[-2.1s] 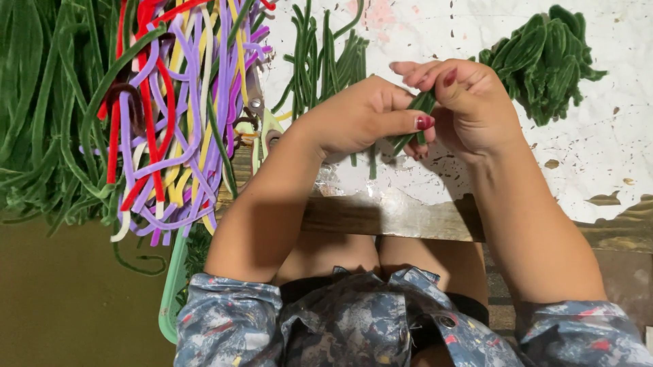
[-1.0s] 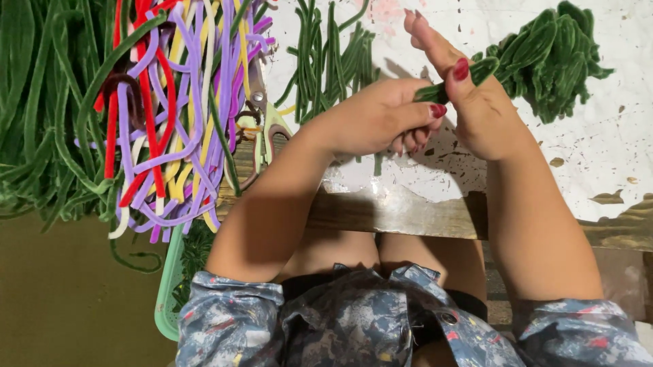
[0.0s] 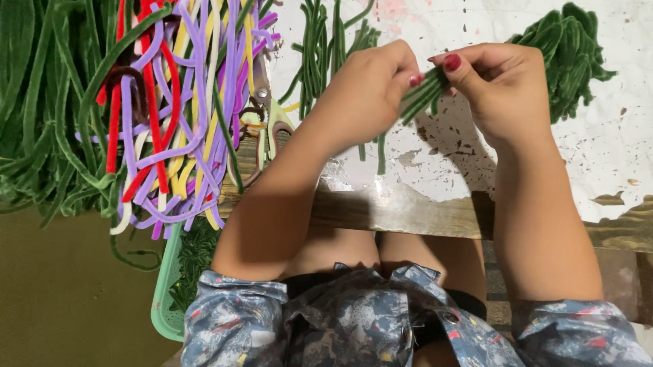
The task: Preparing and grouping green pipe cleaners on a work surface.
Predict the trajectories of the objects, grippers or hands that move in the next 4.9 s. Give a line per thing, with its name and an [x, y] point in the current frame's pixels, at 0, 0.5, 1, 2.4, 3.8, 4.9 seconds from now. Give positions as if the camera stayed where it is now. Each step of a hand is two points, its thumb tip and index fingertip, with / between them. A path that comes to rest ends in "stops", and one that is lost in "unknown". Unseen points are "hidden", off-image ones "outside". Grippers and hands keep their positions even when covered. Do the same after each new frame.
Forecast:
green pipe cleaner bunch: [432, 86] [431, 84] [420, 102] [438, 79] [467, 67] [492, 61]
left hand: [408, 74]/[409, 89] [406, 70]/[409, 84] [420, 96]/[408, 117] [447, 104]/[443, 109] [439, 99]/[447, 43] [437, 71]/[438, 61]
right hand: [443, 59]/[439, 60] [447, 56]/[449, 68] [424, 79]/[427, 87] [454, 51]/[462, 66] [450, 59]/[439, 98] [471, 50]/[472, 92]

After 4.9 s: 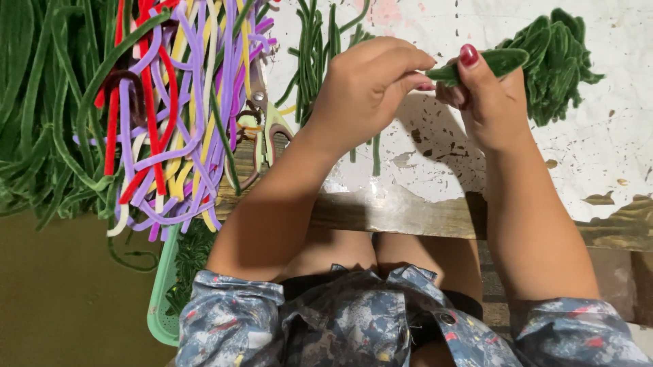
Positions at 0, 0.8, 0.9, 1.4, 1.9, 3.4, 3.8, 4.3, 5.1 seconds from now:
green pipe cleaner bunch: [482, 64] [481, 73] [481, 68] [479, 68] [477, 70] [530, 13] hidden hidden hidden
green pipe cleaner bunch: hidden hidden hidden hidden hidden hidden hidden [397, 42] [436, 34]
left hand: [429, 74]/[430, 64] [440, 83]/[444, 89] [443, 81]/[441, 79] [436, 72]/[434, 71] [439, 94]/[428, 106] [372, 33]/[355, 37] [356, 46]/[353, 54] [387, 67]/[385, 53] [408, 70]/[413, 75]
right hand: [462, 54]/[464, 95] [466, 52]/[463, 99] [459, 50]/[460, 104] [455, 57]/[451, 102] [449, 66]/[459, 106] [521, 49]/[500, 74] [520, 44]/[522, 69] [400, 48]/[397, 51] [451, 20]/[446, 20]

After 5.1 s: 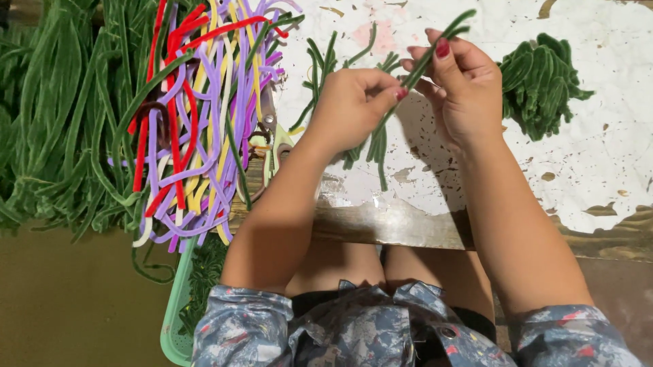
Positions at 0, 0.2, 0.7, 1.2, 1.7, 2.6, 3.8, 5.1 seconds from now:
green pipe cleaner bunch: [423, 61] [413, 67] [437, 64] [419, 80] [400, 81] [378, 68] [414, 88] [403, 112]
left hand: [400, 93]/[406, 98] [396, 91]/[402, 98] [360, 98]/[358, 114] [352, 64]/[357, 54] [386, 81]/[390, 77] [372, 57]/[373, 72] [380, 75]/[379, 63] [399, 107]/[389, 125]
right hand: [435, 49]/[431, 50] [412, 68]/[408, 56] [444, 45]/[447, 48] [418, 63]/[434, 58] [395, 96]/[399, 59] [390, 98]/[428, 20] [412, 109]/[405, 78] [415, 116]/[409, 123]

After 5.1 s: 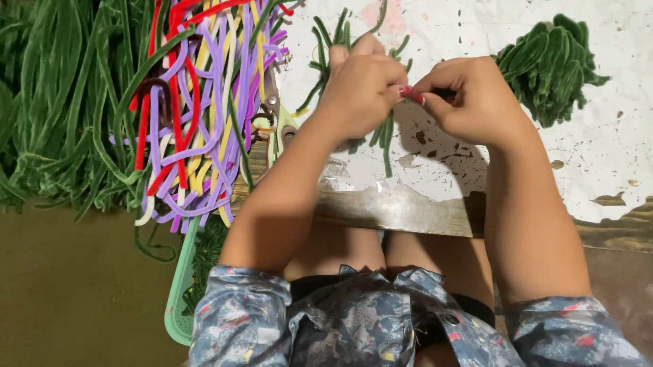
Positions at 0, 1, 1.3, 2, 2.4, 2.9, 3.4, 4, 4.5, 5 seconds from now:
green pipe cleaner bunch: [410, 94] [407, 64] [420, 60] [420, 85] [416, 83] [416, 74] [419, 72] [416, 71] [428, 79] [462, 58]
left hand: [406, 89]/[396, 107] [407, 51]/[400, 56] [418, 72]/[422, 47] [403, 71]/[417, 48] [420, 87]/[414, 88] [420, 85]/[388, 97] [423, 88]/[388, 106] [423, 90]/[417, 106] [413, 105]/[409, 128] [425, 76]/[434, 55]
right hand: [423, 99]/[416, 105] [411, 60]/[412, 60] [420, 68]/[421, 71] [421, 68]/[421, 58] [420, 60]/[422, 61] [423, 51]/[427, 53] [424, 54]/[431, 61] [427, 52]/[432, 56] [400, 74]/[400, 122] [446, 41]/[453, 87]

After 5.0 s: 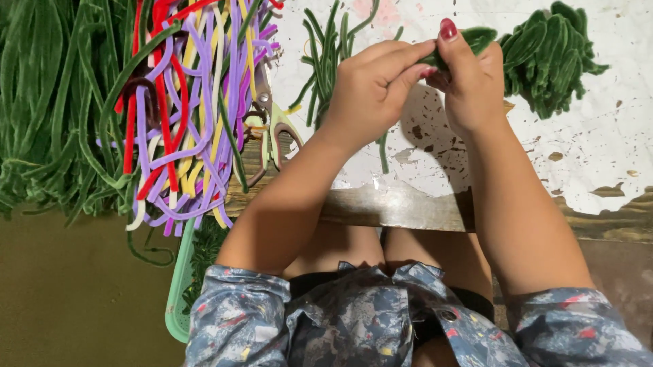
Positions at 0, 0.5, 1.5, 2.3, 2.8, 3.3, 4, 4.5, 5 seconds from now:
green pipe cleaner bunch: [461, 47] [461, 43] [444, 67] [442, 59] [454, 43] [442, 50] [451, 45] [445, 22] [397, 63]
left hand: [423, 67]/[432, 45] [412, 60]/[416, 54] [414, 66]/[417, 66] [411, 72]/[410, 83] [427, 63]/[428, 63] [410, 69]/[417, 72] [407, 53]/[417, 49] [418, 58]/[423, 69] [399, 36]/[393, 65]
right hand: [443, 29]/[452, 78] [448, 31]/[455, 75] [427, 68]/[440, 100] [438, 46]/[447, 92] [444, 29]/[438, 74] [422, 47]/[434, 93] [435, 35]/[437, 85] [424, 45]/[415, 29] [387, 77]/[386, 102]

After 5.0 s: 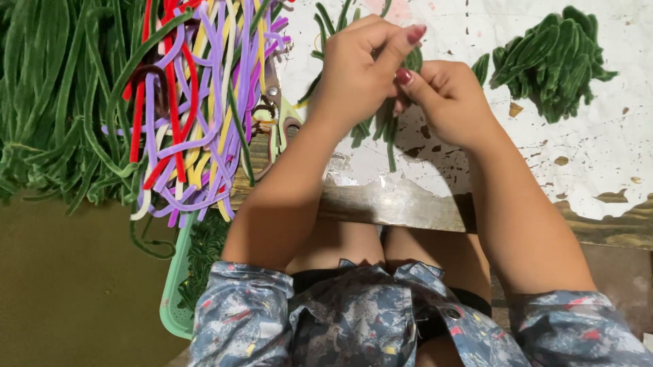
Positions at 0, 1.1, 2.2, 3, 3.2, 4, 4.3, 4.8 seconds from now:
green pipe cleaner bunch: [410, 61] [457, 11] hidden hidden hidden hidden hidden hidden
green pipe cleaner bunch: hidden hidden [450, 47] [472, 51] [445, 61] [476, 110] [456, 77] [447, 91]
left hand: [417, 33]/[407, 63] [352, 6]/[344, 35] [433, 91]/[424, 95] [355, 56]/[353, 61] [358, 15]/[353, 28] [441, 94]/[442, 92] [416, 54]/[413, 37] [412, 63]/[391, 48]
right hand: [399, 76]/[396, 101] [460, 45]/[435, 31] [457, 40]/[449, 39] [471, 39]/[468, 26] [448, 55]/[477, 46] [475, 128]/[475, 124] [454, 110]/[444, 66] [473, 83]/[440, 88]

